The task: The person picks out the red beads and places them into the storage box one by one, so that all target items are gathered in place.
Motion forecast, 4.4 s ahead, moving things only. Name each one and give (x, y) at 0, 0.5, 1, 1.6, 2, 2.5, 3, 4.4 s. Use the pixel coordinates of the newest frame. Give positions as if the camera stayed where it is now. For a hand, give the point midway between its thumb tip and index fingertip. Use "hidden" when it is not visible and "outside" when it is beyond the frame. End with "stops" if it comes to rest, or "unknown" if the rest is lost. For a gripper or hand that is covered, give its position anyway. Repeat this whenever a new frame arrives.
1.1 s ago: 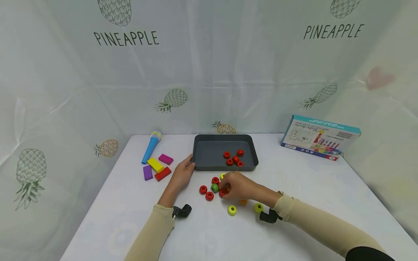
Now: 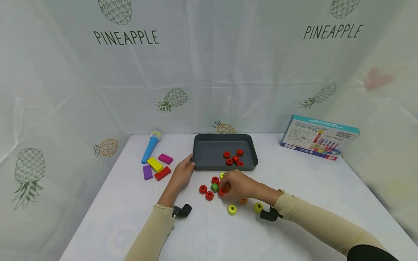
red bead: (222, 192) (221, 185) (220, 170) (217, 160) stops
right hand: (222, 196) (222, 187) (220, 174) (218, 163) (217, 161) (217, 161) (217, 163) (219, 176)

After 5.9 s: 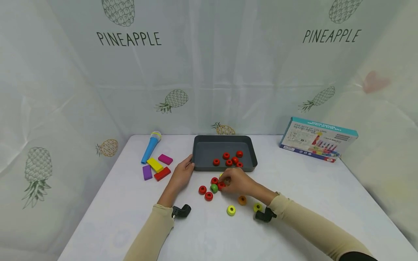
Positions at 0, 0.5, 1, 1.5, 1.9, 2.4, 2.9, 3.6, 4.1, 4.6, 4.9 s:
red bead: (221, 186) (221, 183) (222, 176) (220, 166) (219, 160) (218, 155) (219, 151) (215, 154) stops
right hand: (222, 189) (222, 186) (222, 179) (221, 168) (221, 162) (220, 157) (219, 152) (216, 154) (216, 154) (217, 155) (216, 159)

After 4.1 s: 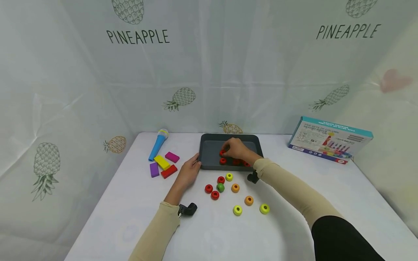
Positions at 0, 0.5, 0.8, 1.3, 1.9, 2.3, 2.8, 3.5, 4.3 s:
red bead: (221, 180) (221, 180) (221, 180) (221, 180) (221, 180) (221, 179) (221, 179) (223, 174) (226, 155)
right hand: (223, 154) (224, 154) (223, 159) (224, 166) (222, 179) (221, 182) (221, 183) (224, 177) (228, 157)

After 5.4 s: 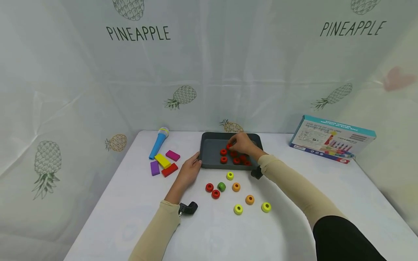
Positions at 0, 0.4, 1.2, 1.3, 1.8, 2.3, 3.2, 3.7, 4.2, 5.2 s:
red bead: (216, 194) (216, 194) (216, 194) (216, 194) (216, 194) (216, 194) (216, 194) (216, 194) (217, 193) (230, 157)
right hand: (230, 147) (230, 148) (231, 145) (230, 146) (225, 155) (220, 173) (215, 197) (216, 198) (216, 196) (233, 159)

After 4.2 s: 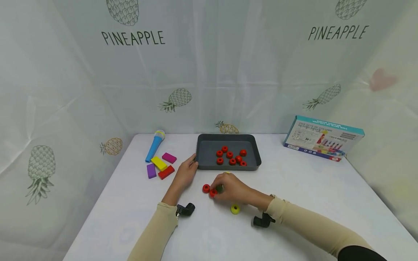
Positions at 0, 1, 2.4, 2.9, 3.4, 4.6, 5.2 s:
red bead: (213, 193) (226, 158) (232, 148) stops
right hand: (213, 196) (228, 159) (234, 148) (234, 149) (235, 146) (214, 172) (205, 186)

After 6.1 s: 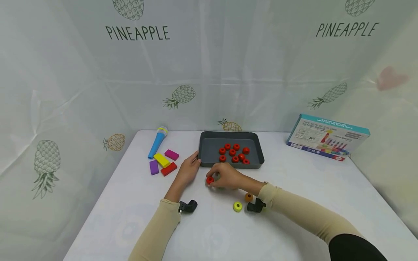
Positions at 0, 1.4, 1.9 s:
red bead: (210, 181) (210, 153) (210, 153)
right hand: (209, 184) (209, 155) (210, 155)

